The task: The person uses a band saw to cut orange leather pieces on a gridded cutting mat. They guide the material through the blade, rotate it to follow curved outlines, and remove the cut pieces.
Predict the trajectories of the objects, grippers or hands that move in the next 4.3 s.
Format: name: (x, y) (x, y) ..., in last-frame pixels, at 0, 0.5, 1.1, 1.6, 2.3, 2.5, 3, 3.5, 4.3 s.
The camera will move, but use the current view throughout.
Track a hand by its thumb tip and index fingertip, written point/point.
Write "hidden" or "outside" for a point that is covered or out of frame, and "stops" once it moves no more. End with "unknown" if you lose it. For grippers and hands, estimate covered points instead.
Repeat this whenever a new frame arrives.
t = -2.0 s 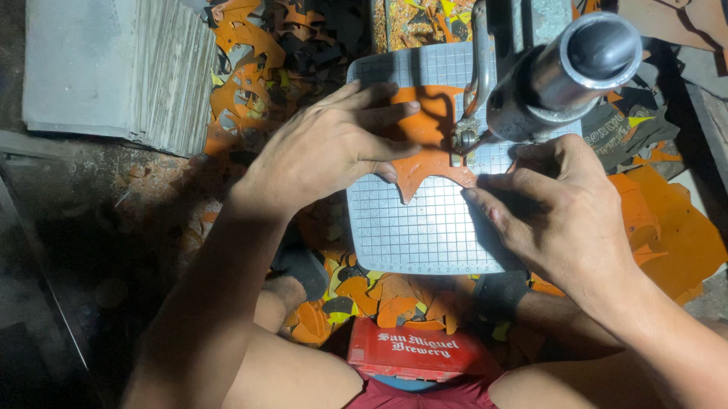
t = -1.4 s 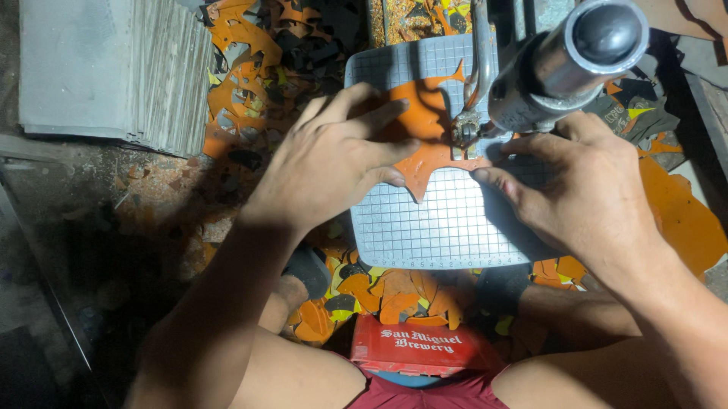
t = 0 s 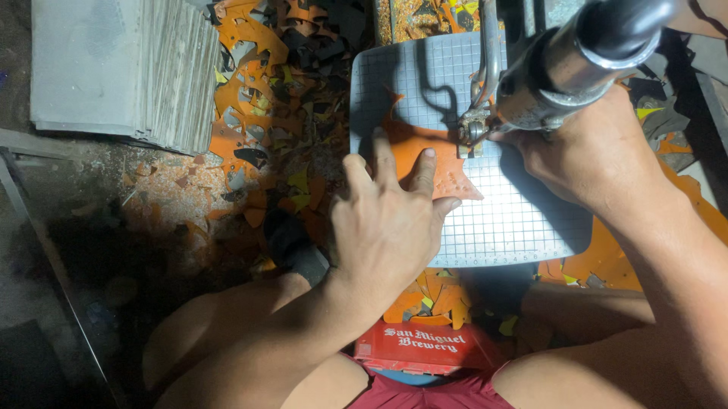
orange leather piece with pointed corners: (423, 157) (438, 167) (466, 220) (460, 215) (466, 212) (469, 210) (466, 201) (468, 188) (468, 176)
left hand: (451, 205)/(427, 153) (480, 221)/(428, 159) (413, 241)/(421, 208) (407, 228)/(421, 204) (409, 218)/(429, 200) (408, 212)/(428, 197) (412, 216)/(430, 188) (409, 194)/(432, 176) (428, 204)/(433, 163)
right hand: (504, 127)/(495, 111) (547, 94)/(551, 74) (477, 297)/(507, 198) (466, 285)/(498, 193) (480, 282)/(504, 186) (490, 283)/(508, 209) (486, 269)/(497, 214) (494, 260)/(502, 202) (508, 240)/(506, 179)

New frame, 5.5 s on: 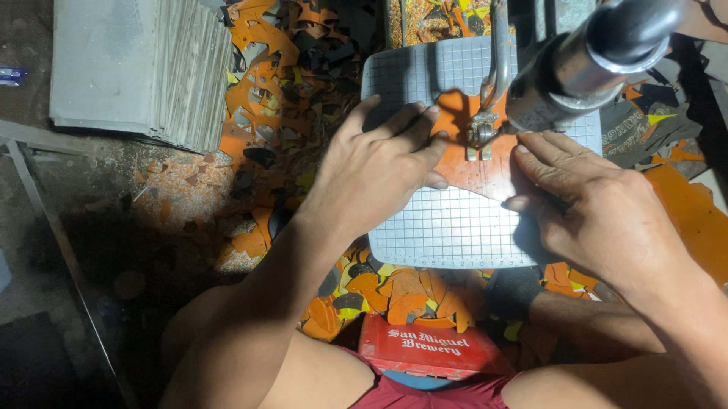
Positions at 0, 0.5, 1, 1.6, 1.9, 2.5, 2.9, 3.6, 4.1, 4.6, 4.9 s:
orange leather piece with pointed corners: (473, 157) (470, 135) (461, 123) (447, 120) (441, 120) (439, 125) (445, 86) (562, 155) (557, 150) stops
left hand: (442, 178)/(441, 142) (452, 177)/(435, 140) (455, 176)/(429, 134) (429, 163)/(424, 132) (405, 154)/(412, 145) (433, 176)/(418, 166) (438, 168)/(437, 149) (423, 193)/(447, 172) (427, 201)/(448, 175) stops
right hand: (522, 205)/(519, 148) (542, 176)/(532, 135) (540, 151)/(535, 116) (562, 116)/(556, 110) (568, 102)/(571, 86) (550, 94)/(552, 71) (530, 102)/(522, 84) (499, 237)/(532, 175) (499, 233)/(536, 178) stops

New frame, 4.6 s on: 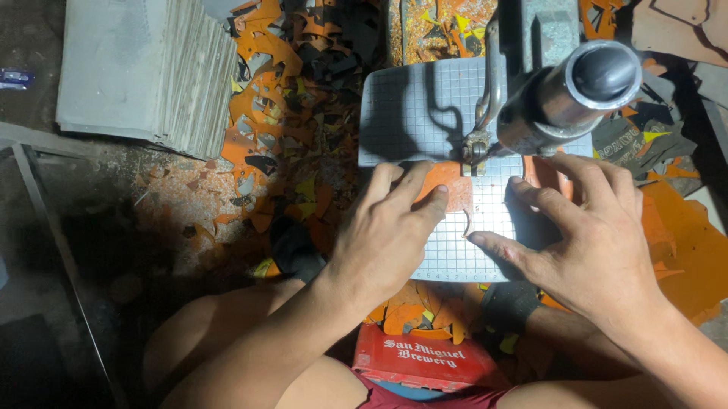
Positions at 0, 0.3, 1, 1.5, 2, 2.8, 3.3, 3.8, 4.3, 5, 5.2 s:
orange leather piece with pointed corners: (545, 176) (545, 176) (545, 176) (545, 176) (545, 176) (545, 176) (542, 178) (540, 180) (456, 214) (434, 195) (431, 193)
small orange leather cutout: (448, 186) (447, 184) (450, 179) (448, 177) (443, 166) (438, 146) (431, 135) (438, 348) hidden hidden hidden
left hand: (418, 218)/(441, 191) (420, 214)/(441, 189) (425, 209)/(445, 179) (425, 214)/(449, 182) (419, 199)/(448, 169) (418, 180)/(439, 161) (430, 160)/(421, 143) (450, 291)/(422, 273) (441, 251)/(444, 210) (400, 215)/(408, 170) (394, 212)/(398, 178)
right hand: (486, 244)/(524, 192) (486, 244)/(521, 193) (496, 237)/(530, 193) (497, 232)/(525, 187) (496, 223)/(526, 188) (490, 206)/(524, 168) (514, 148)/(523, 128) (544, 249)/(542, 215) (540, 244)/(518, 215) (526, 219)/(504, 196) (524, 224)/(501, 200)

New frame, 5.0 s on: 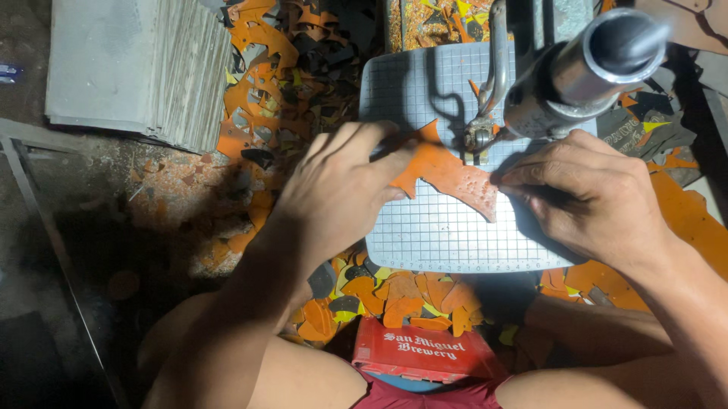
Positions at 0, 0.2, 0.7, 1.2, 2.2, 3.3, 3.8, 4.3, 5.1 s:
orange leather piece with pointed corners: (441, 170) (438, 168) (445, 163) (444, 144) (457, 157) (467, 160) (461, 132) (432, 190) (431, 186)
left hand: (404, 196)/(412, 150) (397, 194)/(402, 158) (424, 183)/(442, 166) (418, 159)/(447, 153) (403, 142)/(435, 127) (439, 178)/(442, 160) (439, 168)/(434, 156) (418, 235)/(424, 165) (387, 210)/(419, 174)
right hand: (533, 200)/(511, 177) (531, 206)/(508, 181) (498, 194)/(510, 175) (493, 187)/(510, 167) (505, 149)/(511, 137) (504, 165)/(499, 144) (507, 146)/(506, 137) (500, 142)/(505, 131) (508, 164)/(505, 143)

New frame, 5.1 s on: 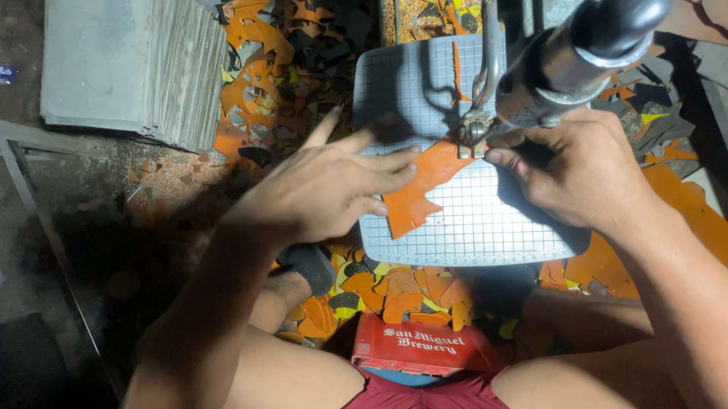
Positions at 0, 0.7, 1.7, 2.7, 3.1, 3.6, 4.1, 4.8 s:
orange leather piece with pointed corners: (423, 184) (448, 203) (453, 192) (452, 166) (453, 157) (451, 147) (450, 135) (447, 144)
left hand: (381, 209)/(412, 172) (412, 237)/(427, 203) (426, 226)/(432, 189) (429, 203)/(436, 172) (442, 205)/(440, 164) (447, 200)/(438, 155) (444, 192)/(438, 151) (433, 190)/(439, 166)
right hand: (501, 160)/(497, 139) (499, 147)/(499, 125) (495, 154)/(506, 138) (465, 239)/(465, 208) (485, 240)/(471, 202) (492, 233)/(473, 191) (499, 229)/(476, 187) (486, 232)/(474, 198)

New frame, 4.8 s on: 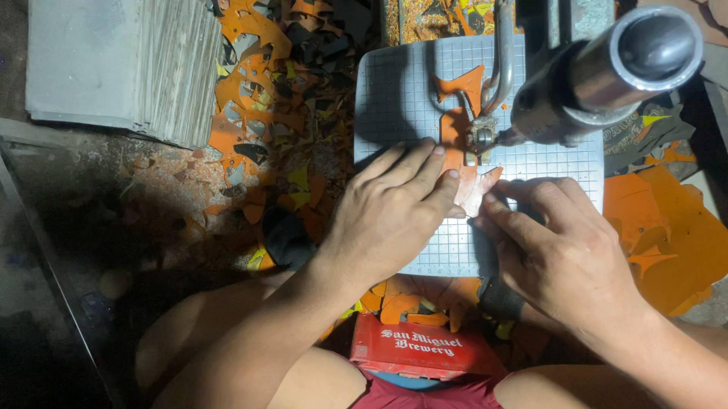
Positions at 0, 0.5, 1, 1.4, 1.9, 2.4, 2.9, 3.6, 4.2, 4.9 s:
orange leather piece with pointed corners: (460, 145) (457, 137) (459, 129) (457, 121) (452, 118) (453, 125) (453, 128) (448, 130) (447, 155) (457, 163)
left hand: (444, 192)/(451, 167) (446, 182)/(448, 159) (445, 176)/(448, 152) (443, 171)/(448, 145) (469, 175)/(447, 140) (413, 150)/(437, 136) (407, 134)/(432, 131) (401, 130)/(422, 118) (414, 173)/(412, 155) (446, 186)/(429, 157)
right hand: (496, 236)/(485, 201) (508, 227)/(489, 191) (508, 219)/(493, 180) (508, 203)/(495, 171) (522, 188)/(502, 160) (512, 166)/(504, 146) (524, 155)/(511, 140) (522, 121)/(519, 105) (510, 190)/(517, 161) (486, 199)/(497, 180)

